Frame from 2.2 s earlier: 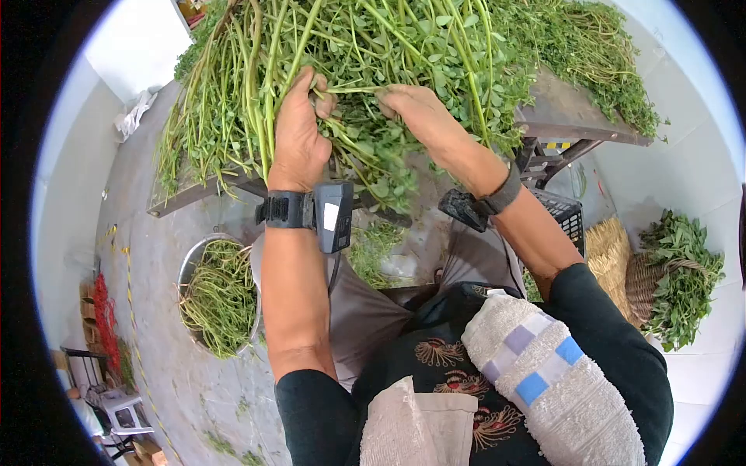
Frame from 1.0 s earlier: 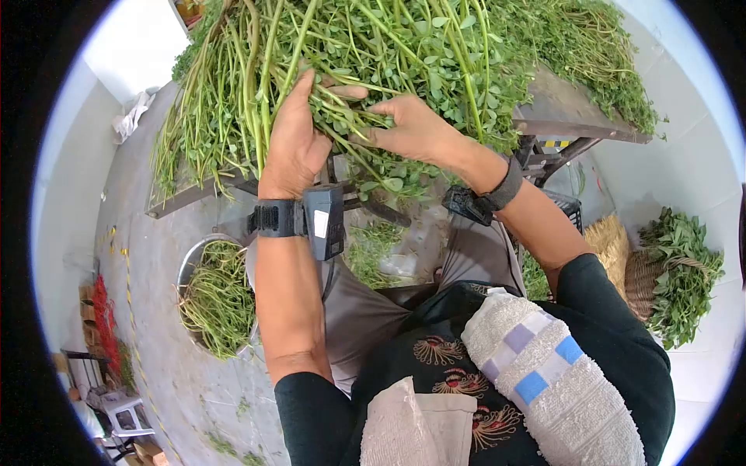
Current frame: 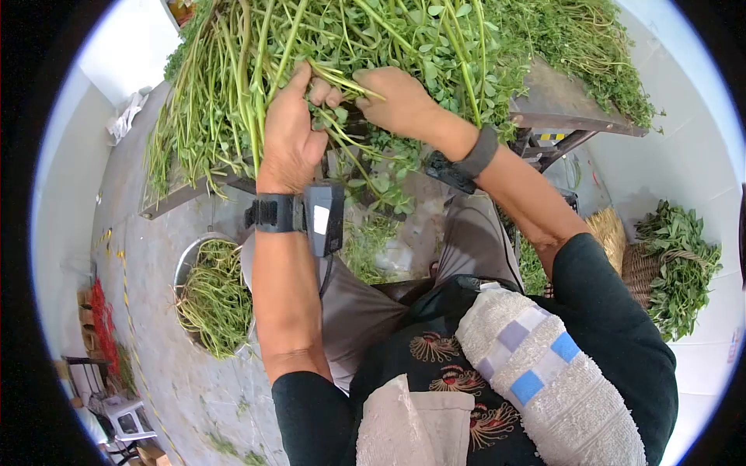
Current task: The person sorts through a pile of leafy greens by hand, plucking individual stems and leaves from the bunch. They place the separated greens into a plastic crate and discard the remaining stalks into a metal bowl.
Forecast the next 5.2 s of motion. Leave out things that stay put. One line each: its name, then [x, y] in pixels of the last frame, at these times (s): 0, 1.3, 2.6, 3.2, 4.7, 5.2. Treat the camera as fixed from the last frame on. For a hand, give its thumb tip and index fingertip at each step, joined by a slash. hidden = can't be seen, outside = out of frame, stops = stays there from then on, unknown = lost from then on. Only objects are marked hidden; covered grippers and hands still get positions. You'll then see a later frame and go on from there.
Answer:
large leafy plant with long stalks and roots: [324, 42] [311, 51] [304, 47] [306, 39] [305, 31] [311, 44]
handful of leafy green sprigs: [375, 107] [401, 243] [387, 142] [367, 130] [357, 79] [317, 92]
left hand: [302, 61]/[317, 67] [282, 65]/[289, 76] [287, 65]/[319, 65] [278, 67]/[321, 63] [276, 65]/[309, 67] [277, 67]/[303, 67]
right hand: [359, 103]/[367, 98] [374, 226]/[384, 207] [344, 141]/[336, 140] [351, 123]/[358, 122] [314, 58]/[314, 61] [322, 86]/[321, 77]

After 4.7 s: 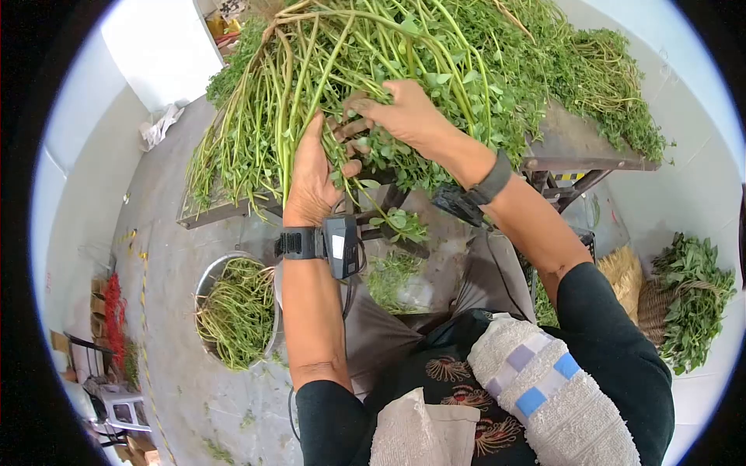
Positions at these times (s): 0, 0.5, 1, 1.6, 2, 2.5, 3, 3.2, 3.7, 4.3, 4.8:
large leafy plant with long stalks and roots: [347, 82] [352, 94] [357, 91] [352, 85] [332, 81] [292, 88] [267, 119] [251, 130] [275, 116] [287, 89] [295, 93]
handful of leafy green sprigs: [390, 128] [356, 136] [410, 226] [483, 226] hidden hidden hidden hidden hidden hidden hidden
left hand: [322, 109]/[351, 114] [323, 111]/[344, 113] [316, 112]/[353, 117] [313, 121]/[325, 132] [320, 127]/[320, 136] [315, 138]/[300, 141] [314, 159]/[304, 157] [311, 163]/[306, 156] [240, 385]/[217, 367] outside outside
right hand: [355, 107]/[355, 109] [360, 132]/[360, 124] [382, 223]/[389, 230] [479, 194]/[470, 201] [572, 232]/[577, 215] [565, 176]/[560, 164] [359, 133]/[352, 124] [329, 125]/[327, 111] [304, 134]/[311, 127] [313, 118]/[310, 115] [344, 117]/[340, 112]

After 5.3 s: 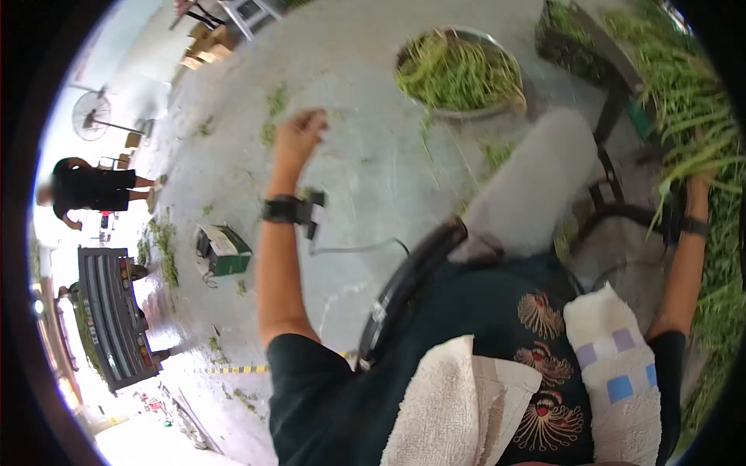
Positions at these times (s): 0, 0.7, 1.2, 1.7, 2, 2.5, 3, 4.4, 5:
large leafy plant with long stalks and roots: [705, 116] [691, 98] [685, 99] [679, 96] [694, 105] [734, 166] hidden hidden hidden
left hand: [324, 117]/[325, 116] [592, 64]/[587, 57] [600, 88]/[596, 79] [601, 111]/[599, 104] [613, 121]/[610, 114] unknown
right hand: [691, 136]/[690, 129] [690, 127]/[684, 125] [689, 130]/[686, 120] [686, 137]/[682, 121] [689, 136]/[689, 125] [692, 155]/[706, 148] [686, 178]/[699, 166] [725, 283]/[721, 275] [732, 268]/[730, 263]

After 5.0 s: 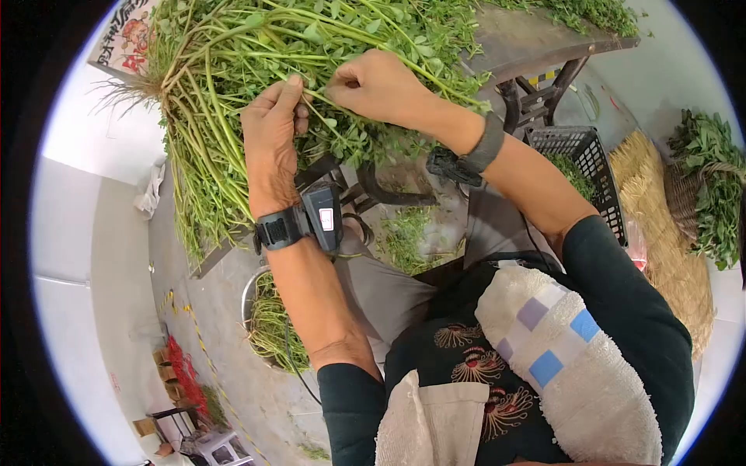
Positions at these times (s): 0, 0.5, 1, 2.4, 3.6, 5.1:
large leafy plant with long stalks and roots: [262, 70] [248, 89] [258, 95] [241, 92] [260, 86] [262, 91]
handful of leafy green sprigs: hidden [366, 95] [375, 138] [354, 135] [420, 151] [431, 148]
left hand: [299, 76]/[307, 86] [278, 92]/[292, 94] [287, 91]/[298, 97] [282, 94]/[299, 97] [327, 89]/[333, 101] [326, 87]/[340, 98]
right hand: [331, 96]/[332, 92] [345, 70]/[345, 77] [346, 131]/[347, 127] [316, 131]/[330, 120] [403, 115]/[395, 122] [410, 113]/[402, 126]

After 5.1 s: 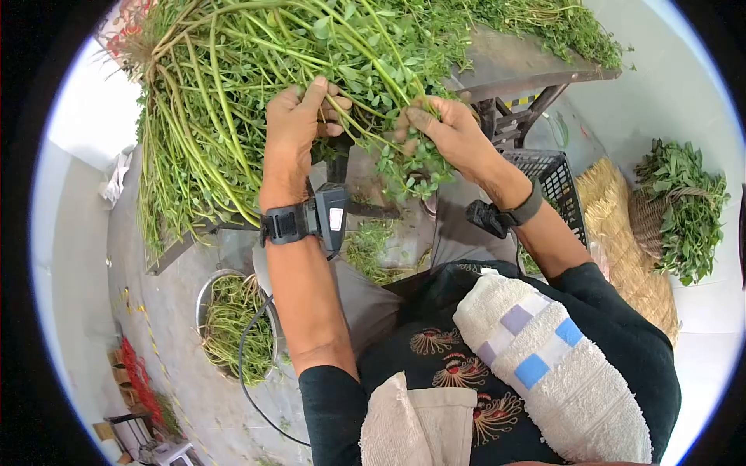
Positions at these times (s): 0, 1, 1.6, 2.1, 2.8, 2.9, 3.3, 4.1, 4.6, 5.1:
large leafy plant with long stalks and roots: [256, 70] [259, 69] [263, 78] [261, 82] [267, 67] [273, 71] [294, 55] [221, 63] [220, 79] [247, 63]
handful of leafy green sprigs: [420, 151] [417, 146] [456, 161] [426, 147] [393, 172] [402, 180] [456, 204] [425, 148] [449, 138] [406, 139]
left hand: [323, 77]/[333, 91] [346, 87]/[350, 103] [321, 76]/[327, 91] [345, 92]/[347, 107] [347, 100]/[355, 116] [349, 104]/[355, 119] [344, 90]/[351, 108] [349, 85]/[365, 108] [351, 79]/[372, 97] [335, 81]/[364, 94]
right hand: [405, 114]/[393, 126] [404, 113]/[397, 121] [435, 144]/[422, 153] [407, 135]/[394, 132] [378, 163]/[378, 162] [391, 179]/[390, 170] [449, 225]/[437, 216] [412, 152]/[409, 152] [450, 106]/[437, 117] [375, 123]/[365, 121]

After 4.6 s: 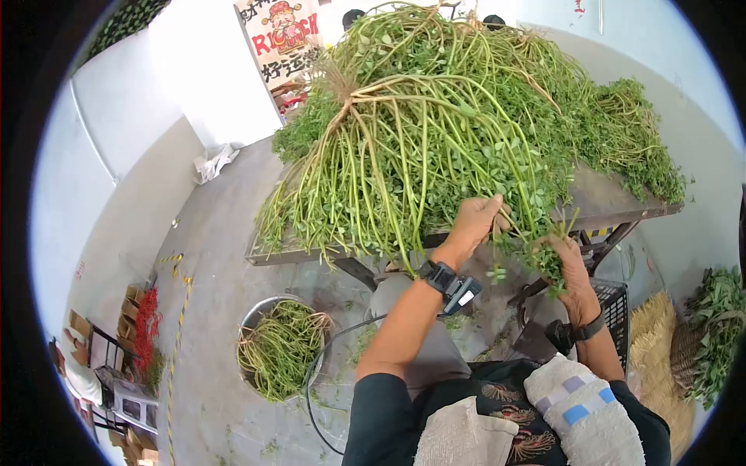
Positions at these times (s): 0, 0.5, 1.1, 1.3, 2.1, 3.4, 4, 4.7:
large leafy plant with long stalks and roots: [408, 151] [435, 152] [438, 142] [441, 142] [436, 142] [465, 144] [455, 146] [468, 153]
handful of leafy green sprigs: [550, 254] [523, 248] [504, 253] [531, 251] [525, 193] [548, 188] [525, 206] [543, 236]
left hand: [501, 195]/[508, 212] [490, 192]/[502, 207] [495, 201]/[497, 211] [482, 194]/[487, 206] [473, 198]/[464, 211] [491, 151]/[495, 163] [499, 157]/[502, 173] [511, 171]/[509, 179]
right hand: [557, 232]/[546, 238] [508, 231]/[500, 227] [502, 238]/[502, 244] [537, 222]/[527, 232] [516, 162]/[512, 163] [531, 171]/[524, 164] [518, 203]/[522, 203] [528, 220]/[519, 219]

